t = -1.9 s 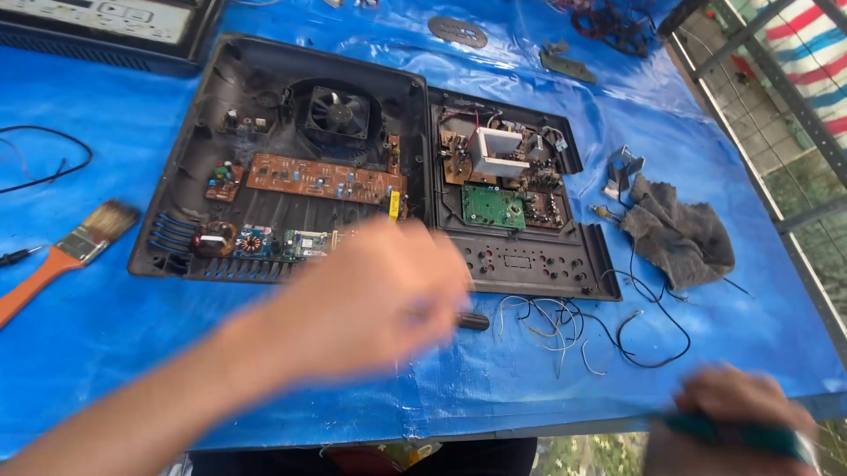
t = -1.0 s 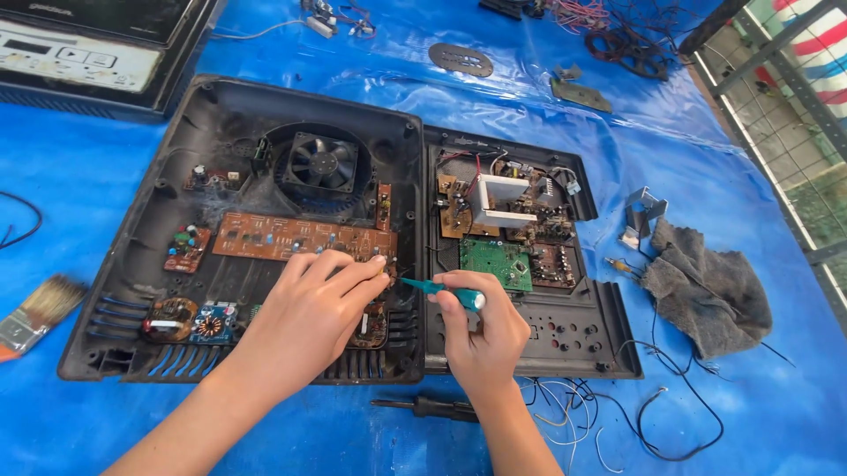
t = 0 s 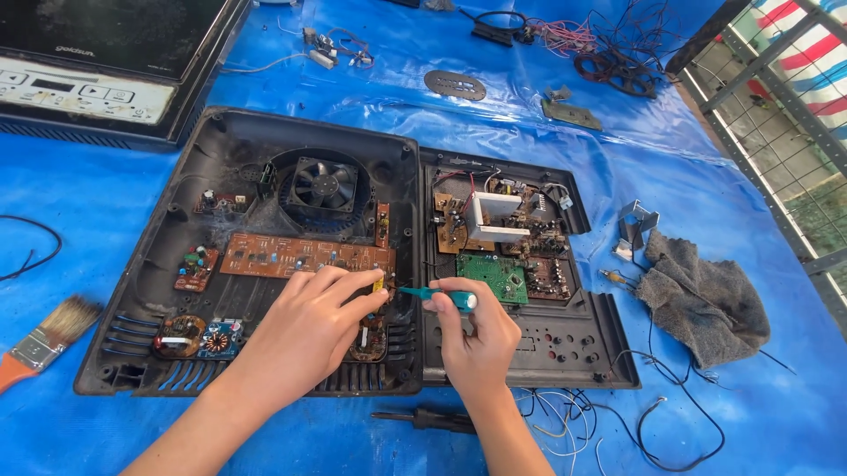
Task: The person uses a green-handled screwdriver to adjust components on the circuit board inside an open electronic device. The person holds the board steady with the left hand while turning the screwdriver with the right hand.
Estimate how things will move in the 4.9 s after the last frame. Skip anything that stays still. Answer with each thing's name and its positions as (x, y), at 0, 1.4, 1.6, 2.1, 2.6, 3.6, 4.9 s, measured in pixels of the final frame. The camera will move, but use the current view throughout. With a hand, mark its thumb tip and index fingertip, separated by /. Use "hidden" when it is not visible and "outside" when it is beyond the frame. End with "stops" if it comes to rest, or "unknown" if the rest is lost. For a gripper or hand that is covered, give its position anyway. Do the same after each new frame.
green-handled screwdriver: (438, 295) (437, 300) (436, 298) (433, 297) (431, 300) (435, 296) (424, 322)
right hand: (441, 297)/(440, 289) (437, 300)/(439, 292) (437, 298)/(437, 290) (437, 297)/(436, 288) (434, 300)/(435, 291) (440, 296)/(440, 289) (413, 328)/(403, 316)

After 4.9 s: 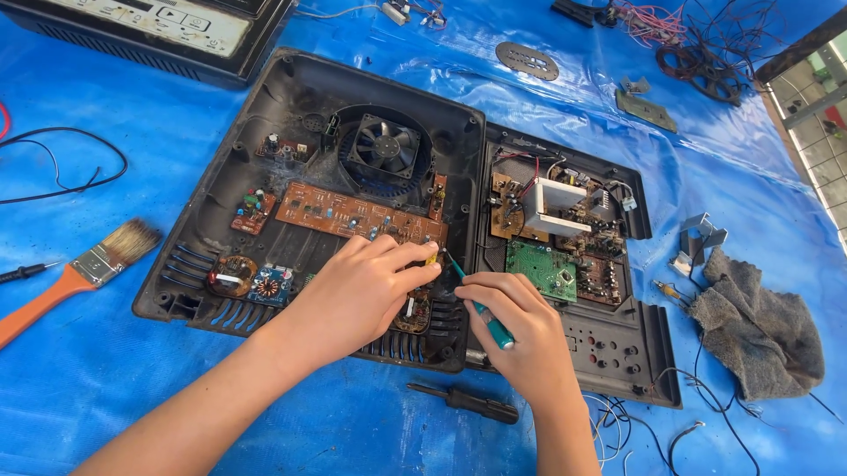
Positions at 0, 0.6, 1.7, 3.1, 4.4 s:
green-handled screwdriver: (479, 305) (489, 308) (498, 314) (487, 311) (475, 312)
right hand: (465, 309)/(458, 295) (464, 309)/(466, 297) (463, 311)/(471, 302) (460, 308)/(464, 293) (448, 309)/(454, 300)

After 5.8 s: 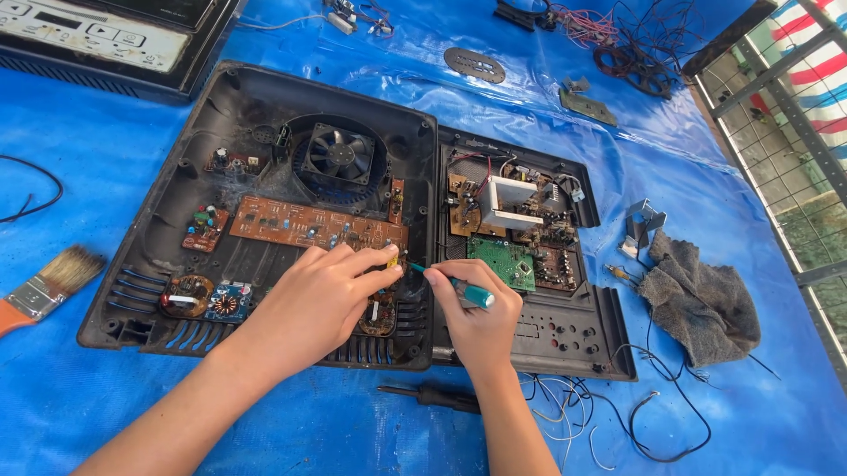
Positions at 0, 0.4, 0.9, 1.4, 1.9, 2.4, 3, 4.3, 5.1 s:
green-handled screwdriver: (451, 284) (459, 285) (462, 286) (454, 284) (518, 303) (419, 263) (420, 259) (414, 260) (410, 255)
left hand: (362, 297)/(400, 268) (363, 296)/(400, 269) (362, 296)/(400, 269) (362, 297)/(400, 267) (361, 293)/(397, 278) (359, 290)/(387, 286) (362, 287)/(385, 288) (360, 282)/(383, 285) (358, 294)/(386, 267)
right hand: (432, 273)/(434, 273) (438, 272)/(439, 278) (438, 272)/(440, 276) (436, 273)/(436, 277) (481, 274)/(484, 272) (415, 274)/(410, 261) (416, 269)/(411, 254) (414, 271)/(409, 259) (410, 267)/(419, 267)

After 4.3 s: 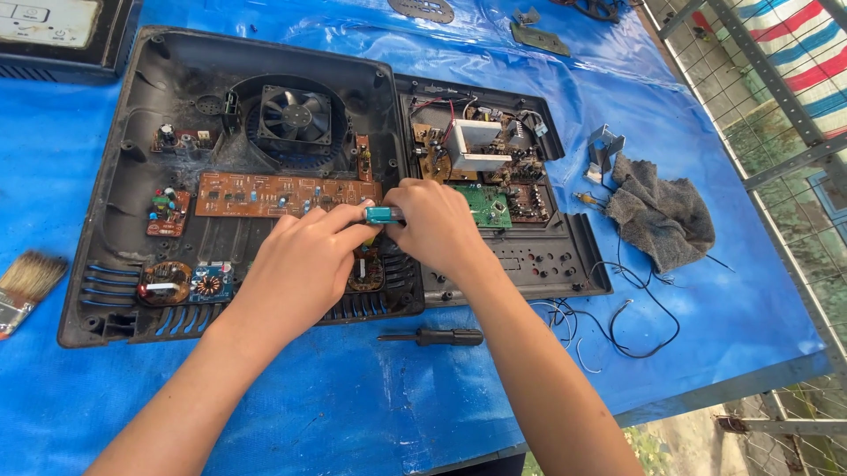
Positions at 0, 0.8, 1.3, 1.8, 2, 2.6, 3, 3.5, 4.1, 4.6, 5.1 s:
left hand: (345, 243)/(369, 243) (345, 256)/(367, 226) (342, 254)/(366, 224) (343, 253)/(367, 225) (341, 252)/(367, 226) (343, 254)/(367, 227) (343, 251)/(370, 238) stops

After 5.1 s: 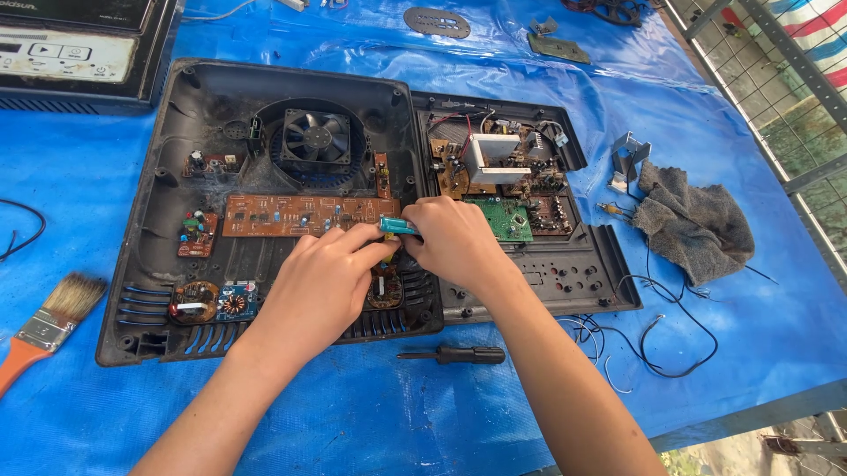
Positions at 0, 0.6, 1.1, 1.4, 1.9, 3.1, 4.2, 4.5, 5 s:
left hand: (361, 266)/(389, 260) (361, 264)/(390, 260) (360, 266)/(391, 259) (361, 265)/(390, 260) (362, 267)/(390, 260) (384, 263)/(392, 260) (384, 254)/(389, 245) stops

